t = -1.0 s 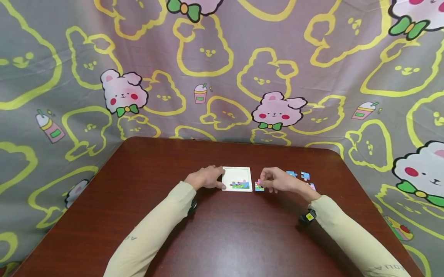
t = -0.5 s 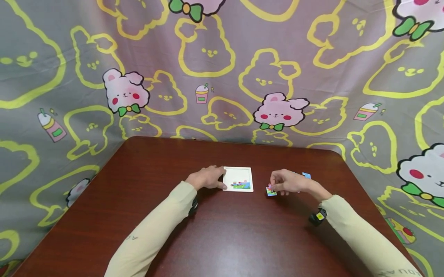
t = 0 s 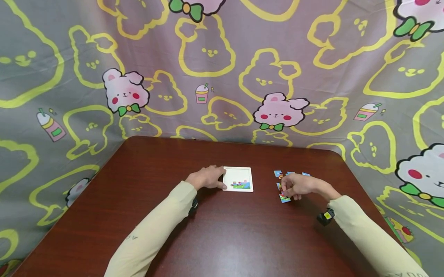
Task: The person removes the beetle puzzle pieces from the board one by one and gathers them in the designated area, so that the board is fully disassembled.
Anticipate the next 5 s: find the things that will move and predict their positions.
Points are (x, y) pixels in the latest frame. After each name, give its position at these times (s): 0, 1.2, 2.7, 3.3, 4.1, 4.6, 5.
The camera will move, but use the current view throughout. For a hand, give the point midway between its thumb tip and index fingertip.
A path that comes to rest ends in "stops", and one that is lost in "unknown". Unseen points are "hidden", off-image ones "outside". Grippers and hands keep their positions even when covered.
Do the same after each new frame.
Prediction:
green edge puzzle piece: (237, 185) (237, 185) (237, 185) (237, 185) (237, 183) (240, 181) (254, 183)
right hand: (285, 194) (287, 195) (242, 183) (240, 186) (241, 183) (244, 180) (258, 181)

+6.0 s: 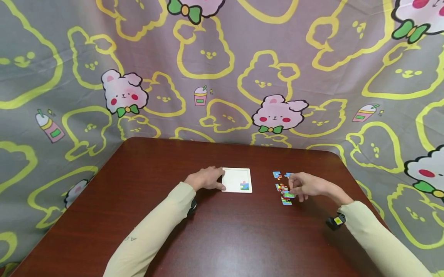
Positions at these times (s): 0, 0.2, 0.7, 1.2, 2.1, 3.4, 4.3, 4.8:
green edge puzzle piece: (289, 195) (293, 197) (299, 199) stops
right hand: (291, 193) (295, 194) (299, 197) (301, 200) (272, 188) (246, 188) (245, 186) (245, 185)

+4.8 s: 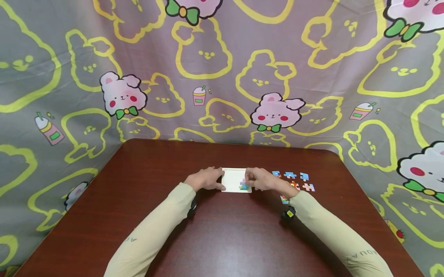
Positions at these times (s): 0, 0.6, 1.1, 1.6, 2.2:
blue, pink and green corner puzzle piece: (243, 185) (256, 185) (273, 184) (295, 189) (312, 197)
right hand: (246, 183) (258, 184) (276, 183) (296, 186) (311, 194)

